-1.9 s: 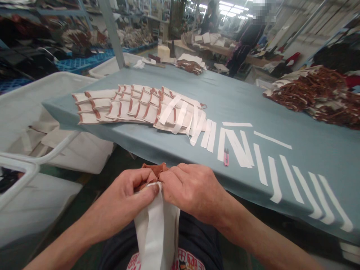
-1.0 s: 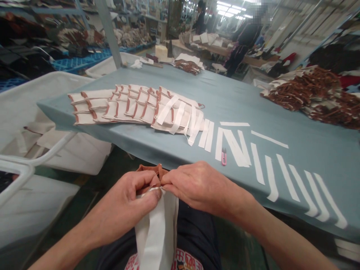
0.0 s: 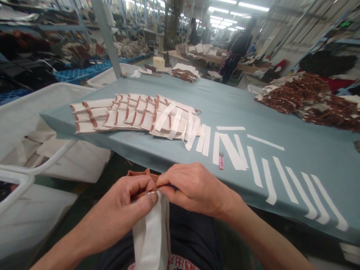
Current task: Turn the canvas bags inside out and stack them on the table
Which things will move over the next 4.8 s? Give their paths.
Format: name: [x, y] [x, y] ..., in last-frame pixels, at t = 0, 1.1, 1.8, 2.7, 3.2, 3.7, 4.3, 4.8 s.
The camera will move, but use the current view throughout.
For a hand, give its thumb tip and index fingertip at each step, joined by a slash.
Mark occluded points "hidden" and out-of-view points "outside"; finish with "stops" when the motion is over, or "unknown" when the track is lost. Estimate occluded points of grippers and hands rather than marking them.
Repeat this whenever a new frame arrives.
cream canvas bag with brown lining: [152, 227] [153, 225] [156, 232] [148, 233] [150, 231] [152, 234] [156, 234] [150, 223]
left hand: [156, 192]/[144, 207] [149, 193]/[146, 205] [147, 201]/[147, 211] [139, 197]/[140, 210] [136, 202]/[141, 212] [133, 207]/[148, 206] [131, 210]/[151, 209] [134, 187]/[133, 205]
right hand: [159, 186]/[158, 191] [159, 186]/[158, 192] [159, 199]/[158, 205] [150, 198]/[152, 208] [152, 195]/[148, 205] [153, 202]/[155, 210] [155, 202]/[159, 207] [161, 196]/[156, 210]

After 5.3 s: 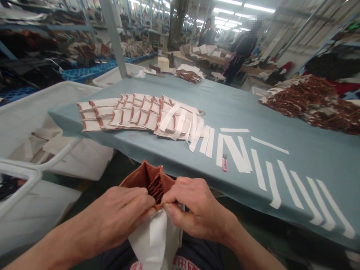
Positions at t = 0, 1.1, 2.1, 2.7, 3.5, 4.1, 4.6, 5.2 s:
cream canvas bag with brown lining: [155, 227] [168, 218] [175, 225] [184, 225] [173, 232] [164, 227] [163, 230] [163, 231]
left hand: [149, 208]/[145, 220] [135, 194]/[113, 213] [171, 190]/[159, 210] [181, 189]/[164, 205] [181, 201]/[171, 215] [177, 191]/[168, 210] [174, 190]/[164, 209] [173, 189]/[162, 207]
right hand: [167, 201]/[163, 215] [192, 211]/[202, 207] [182, 207]/[189, 211] [184, 202]/[196, 205] [183, 206]/[184, 196] [180, 197]/[176, 201] [185, 192]/[179, 197] [183, 189]/[181, 194]

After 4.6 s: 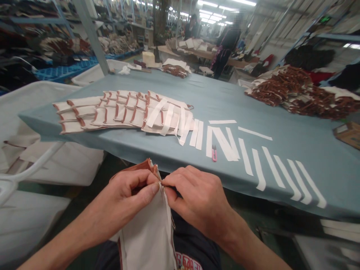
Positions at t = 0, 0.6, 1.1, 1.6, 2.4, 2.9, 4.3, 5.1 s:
left hand: [158, 183]/[149, 203] [158, 182]/[146, 201] [156, 185]/[144, 204] [162, 188]/[153, 204] [164, 207]/[151, 221] [161, 194]/[150, 213] [158, 188]/[142, 212] [150, 187]/[131, 213]
right hand: [169, 184]/[164, 189] [168, 181]/[166, 186] [166, 186]/[172, 196] [172, 187]/[179, 196] [192, 162]/[188, 168] [166, 188]/[166, 198] [163, 192]/[161, 191] [151, 199]/[159, 198]

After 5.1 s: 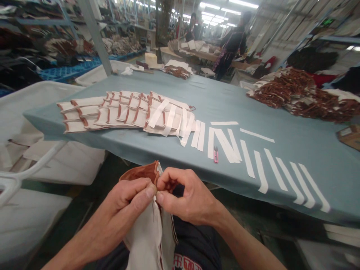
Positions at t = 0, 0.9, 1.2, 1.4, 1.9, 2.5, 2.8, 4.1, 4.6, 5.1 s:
cream canvas bag with brown lining: [151, 224] [150, 224] [161, 227] [164, 227] [161, 224] [152, 226] [147, 226] [153, 227] [157, 224] [152, 235]
left hand: [154, 187]/[134, 212] [151, 190]/[142, 214] [153, 187]/[143, 210] [159, 200]/[149, 211] [155, 193]/[148, 209] [151, 195]/[142, 210] [148, 196]/[137, 212] [156, 194]/[153, 209] [152, 187]/[150, 198] [140, 199]/[153, 207]
right hand: [155, 200]/[162, 199] [158, 203]/[155, 190] [160, 200]/[154, 183] [158, 203]/[152, 188] [162, 195]/[167, 200] [158, 190]/[158, 197] [153, 191]/[158, 204] [165, 194]/[166, 198] [163, 198]/[173, 194] [163, 211]/[166, 207]

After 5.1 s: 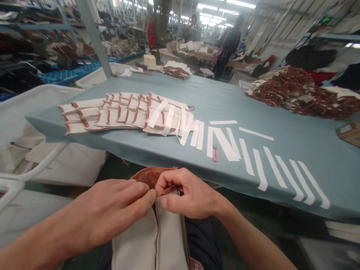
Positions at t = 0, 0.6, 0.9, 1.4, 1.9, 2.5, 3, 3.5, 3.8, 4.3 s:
cream canvas bag with brown lining: [151, 229] [148, 229] [151, 226] [150, 226] [147, 230] [152, 228] [161, 205] [176, 208] [179, 212] [164, 206]
left hand: [138, 196]/[151, 203] [135, 194]/[156, 199] [139, 198]/[158, 199] [143, 197]/[148, 206] unknown
right hand: [161, 207]/[164, 202] [163, 197]/[158, 204] [163, 203]/[159, 205] [168, 206]/[162, 210] [168, 200]/[162, 207] [164, 209]/[165, 212] [173, 194]/[182, 190] [173, 204]/[182, 206] [176, 198]/[187, 200] [167, 201]/[177, 194]

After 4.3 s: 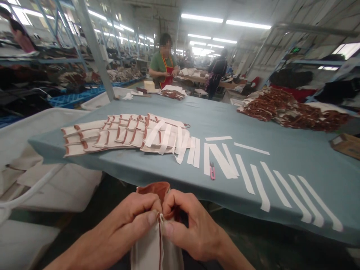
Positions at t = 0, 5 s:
cream canvas bag with brown lining: [156, 236] [171, 232]
left hand: [157, 210]/[148, 231] [158, 218]/[167, 221]
right hand: [159, 231]/[170, 222] [169, 206]/[178, 220]

